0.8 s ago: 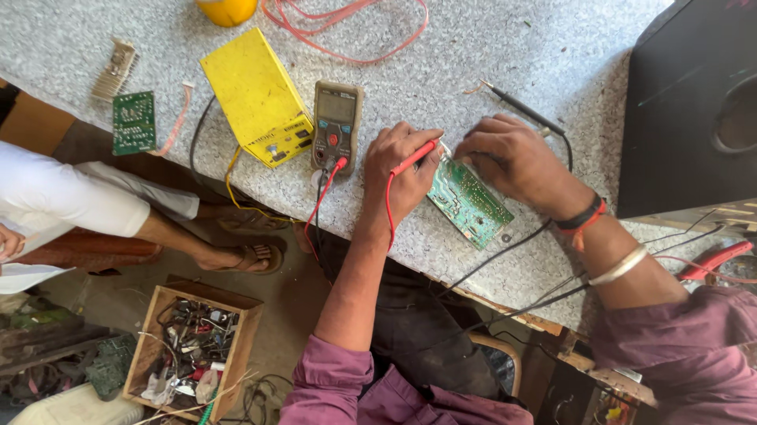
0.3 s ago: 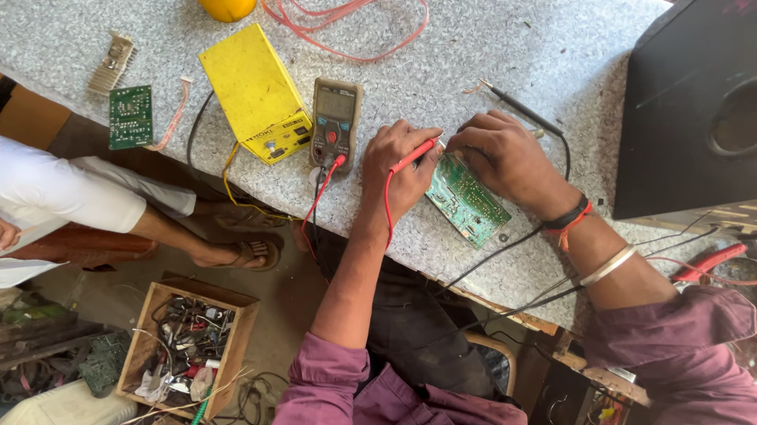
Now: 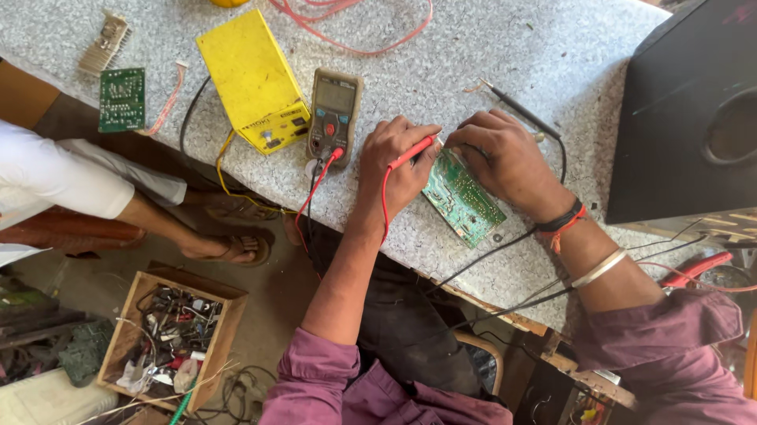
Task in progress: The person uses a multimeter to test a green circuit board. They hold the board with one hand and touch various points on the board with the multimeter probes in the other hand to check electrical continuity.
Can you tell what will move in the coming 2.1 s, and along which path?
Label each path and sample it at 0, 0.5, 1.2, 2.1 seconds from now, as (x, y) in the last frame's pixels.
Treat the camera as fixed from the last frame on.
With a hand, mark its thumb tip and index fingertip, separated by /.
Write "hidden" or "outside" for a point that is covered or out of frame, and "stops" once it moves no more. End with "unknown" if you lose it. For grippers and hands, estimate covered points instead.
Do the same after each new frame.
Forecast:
black multimeter probe: (475, 151) (471, 154) (517, 143) (505, 141)
right hand: (461, 152)/(453, 145) (452, 169)/(452, 136) (477, 147)/(493, 122) (491, 140)/(492, 136)

